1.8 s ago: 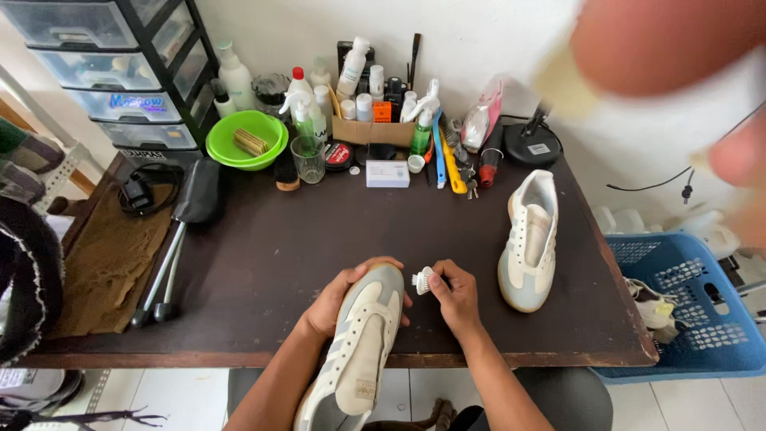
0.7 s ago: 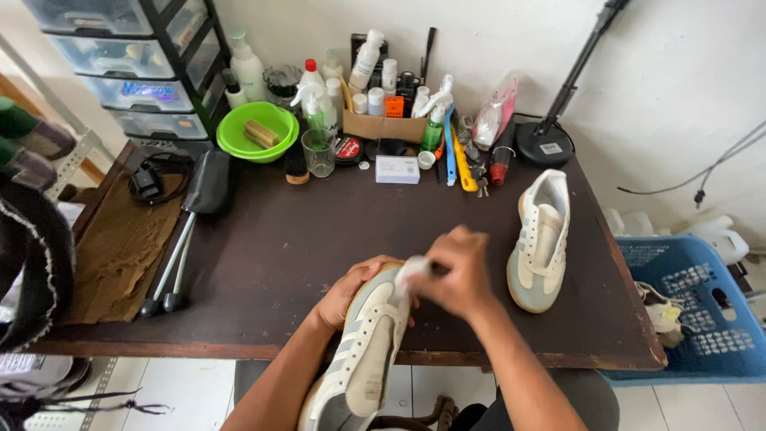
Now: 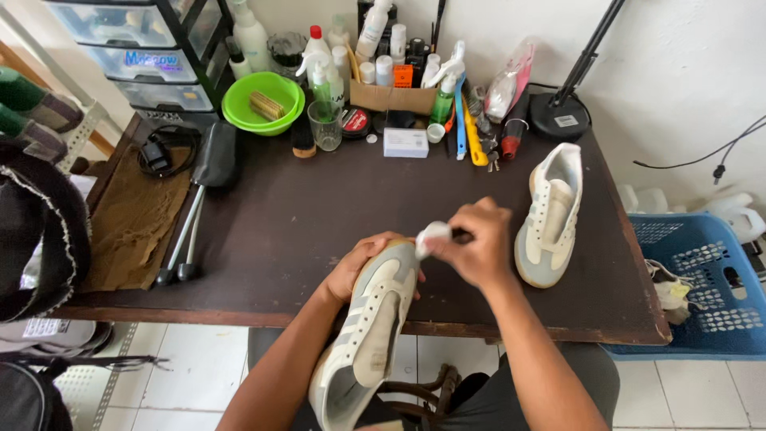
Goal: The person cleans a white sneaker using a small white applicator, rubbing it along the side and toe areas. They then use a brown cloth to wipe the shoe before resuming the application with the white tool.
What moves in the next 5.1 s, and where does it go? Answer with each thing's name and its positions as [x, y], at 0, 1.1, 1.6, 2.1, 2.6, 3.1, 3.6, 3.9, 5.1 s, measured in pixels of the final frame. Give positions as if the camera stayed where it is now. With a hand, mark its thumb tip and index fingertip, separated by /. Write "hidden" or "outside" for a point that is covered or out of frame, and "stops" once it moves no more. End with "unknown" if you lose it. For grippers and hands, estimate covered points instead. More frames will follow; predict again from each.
white sneaker with grey stripes: [365, 335] [380, 321] [376, 347] [377, 355] stops
small white applicator brush with black handle: [436, 237] [425, 245] [397, 301] [418, 261] [401, 300] [412, 271] [426, 264] [422, 267] [436, 243]
left hand: [390, 250]/[423, 253] [395, 252]/[418, 259] [404, 256]/[420, 261] stops
right hand: [418, 250]/[453, 246] [409, 254]/[437, 249] [369, 325]/[410, 305] [402, 274]/[443, 268] [379, 316]/[417, 302] [391, 289]/[424, 279] [408, 275]/[439, 268] [403, 284]/[436, 273] [426, 244]/[455, 254]

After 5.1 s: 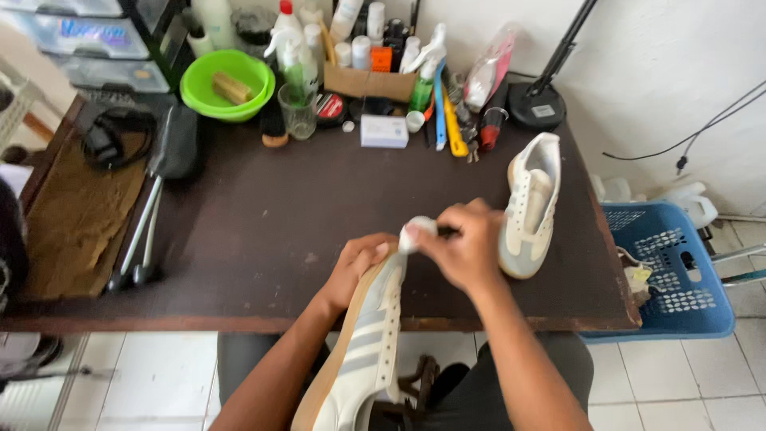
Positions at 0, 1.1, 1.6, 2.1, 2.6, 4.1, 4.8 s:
white sneaker with grey stripes: [360, 352] [356, 344] [355, 340] [345, 336] [351, 281] [355, 241] [354, 247]
small white applicator brush with black handle: [420, 232] [409, 250] [412, 249] [410, 229] [411, 177] [396, 162] [408, 155]
left hand: [390, 247]/[410, 249] [387, 247]/[404, 256] [374, 249]/[400, 260] [371, 243]/[398, 256] [367, 194]/[399, 210] [364, 161]/[396, 165] [367, 168]/[402, 172]
right hand: [410, 233]/[440, 243] [400, 251]/[419, 255] [403, 251]/[422, 252] [396, 233]/[427, 239] [400, 181]/[427, 189] [388, 162]/[409, 168] [401, 151]/[423, 163]

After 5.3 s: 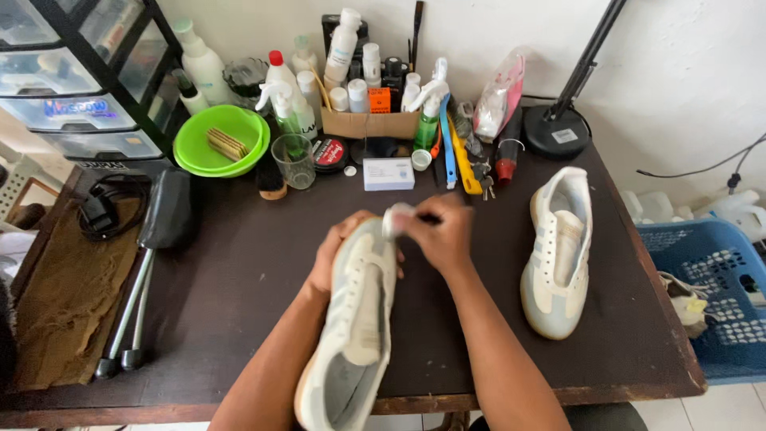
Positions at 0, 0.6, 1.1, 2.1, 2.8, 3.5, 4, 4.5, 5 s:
white sneaker with grey stripes: [352, 321] [291, 318] [288, 322] [316, 302] [305, 214] [307, 219] [308, 219] [314, 212] [318, 214]
small white applicator brush with black handle: [401, 219] [389, 254] [398, 282] [422, 284] [427, 208] [389, 226] [405, 219] [402, 229] [391, 230]
left hand: [359, 228]/[399, 230] [354, 232]/[386, 246] [357, 234]/[386, 249] [382, 252]/[361, 208] [293, 227]/[300, 201] [306, 231]/[299, 207] [309, 229]/[299, 214] [332, 219]/[309, 210] [332, 219]/[312, 207]
right hand: [395, 220]/[415, 223] [375, 266]/[398, 251] [390, 299]/[413, 273] [396, 305]/[388, 222] [417, 228]/[417, 210] [380, 236]/[412, 227] [400, 231]/[434, 227] [393, 241]/[433, 238] [386, 241]/[419, 232]

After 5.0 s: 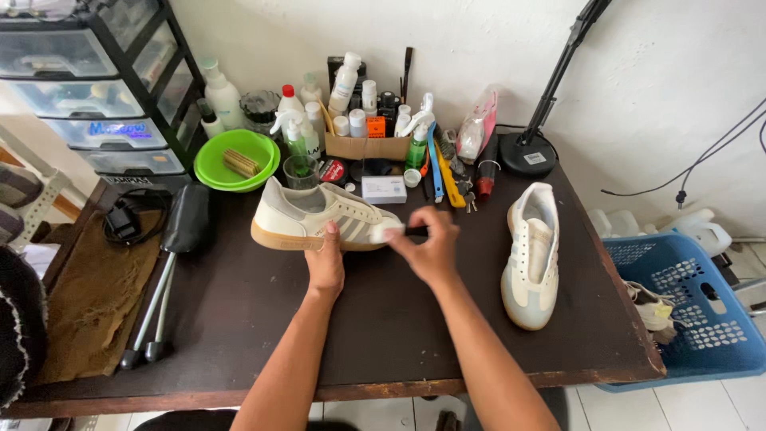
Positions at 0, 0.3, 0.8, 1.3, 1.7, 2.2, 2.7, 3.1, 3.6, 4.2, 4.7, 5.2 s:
small white applicator brush with black handle: [389, 232] [419, 226] [404, 231] [396, 241] [414, 233] [389, 243] [373, 253] [381, 248] [418, 231] [403, 250] [427, 231] [416, 234]
left hand: [337, 222]/[318, 215] [329, 220]/[323, 215] [326, 227]/[313, 226] [328, 232]/[313, 228] [334, 227]/[326, 237] [334, 229]/[319, 223] [337, 228]/[320, 219] [332, 230]/[315, 224] [331, 229]/[316, 225] [333, 231]/[321, 218] stops
right hand: [384, 242]/[413, 234] [416, 234]/[439, 233] [399, 240]/[426, 238] [391, 248]/[418, 244] [411, 243]/[437, 240] [384, 249]/[411, 243] [367, 262]/[396, 252] [377, 253]/[403, 246] [415, 238]/[438, 236] [400, 256]/[420, 246] [423, 239]/[445, 235] [414, 239]/[432, 234]

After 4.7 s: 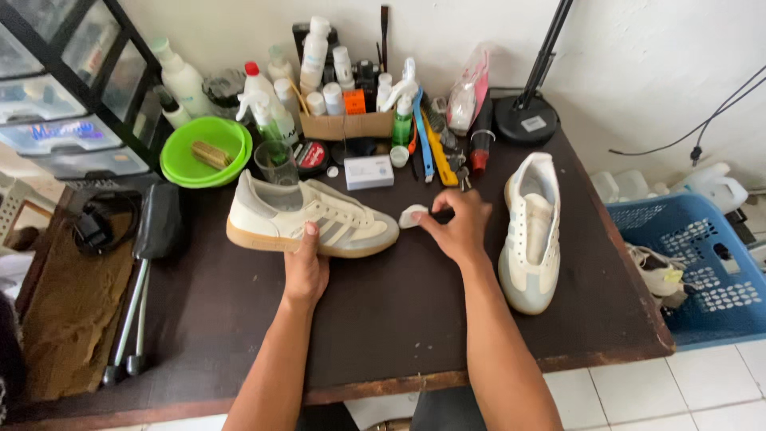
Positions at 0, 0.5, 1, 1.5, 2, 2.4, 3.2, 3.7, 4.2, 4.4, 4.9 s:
white sneaker with grey stripes: [310, 220] [309, 217] [309, 226] [301, 230] [303, 241] [319, 255] [328, 271] [331, 277] [350, 262] [354, 262] [347, 264]
small white applicator brush with black handle: [415, 215] [404, 219] [405, 233] [368, 285] [365, 273] [368, 286] [376, 279] [387, 269] [351, 326] [360, 300] [357, 341]
left hand: [310, 224]/[303, 206] [310, 222]/[303, 205] [262, 232]/[294, 209] [253, 222]/[304, 201] [267, 222]/[316, 214] [286, 227]/[340, 230] [309, 227]/[346, 244] [315, 229]/[354, 253] [323, 223]/[357, 242] [323, 225]/[346, 218] [314, 227]/[332, 215]
right hand: [412, 224]/[435, 218] [402, 225]/[422, 219] [403, 236]/[419, 228] [367, 297]/[375, 273] [365, 279]/[382, 261] [366, 301]/[383, 272] [378, 292]/[398, 267] [388, 283]/[416, 268] [338, 344]/[380, 317] [356, 308]/[393, 299] [353, 342]/[390, 326]

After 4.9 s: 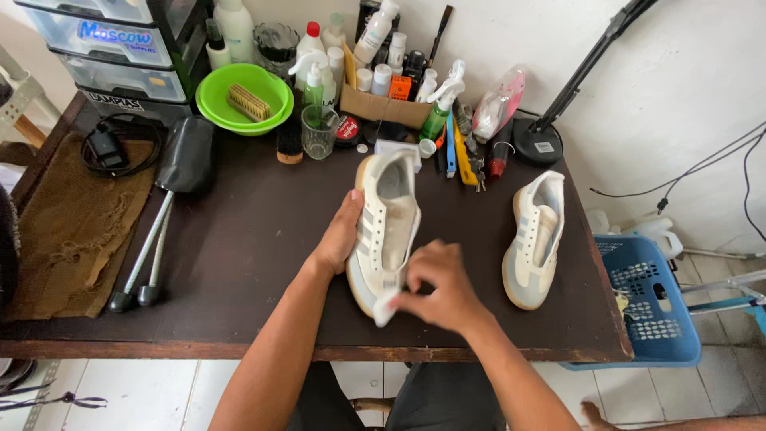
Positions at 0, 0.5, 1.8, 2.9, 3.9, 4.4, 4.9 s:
small white applicator brush with black handle: [388, 305] [383, 315] [388, 308] [401, 321] [386, 311] [401, 297] [391, 327]
left hand: [366, 191]/[371, 187] [363, 193]/[371, 188] [369, 190]/[378, 187] [365, 193]/[367, 190] [370, 192]/[373, 185] [369, 194]/[373, 187] [350, 202]/[352, 196]
right hand: [385, 305]/[421, 296] [382, 316]/[417, 311] [388, 304]/[429, 309] [400, 323]/[443, 324] [387, 312]/[427, 321] [405, 297]/[442, 314] [391, 328]/[431, 331]

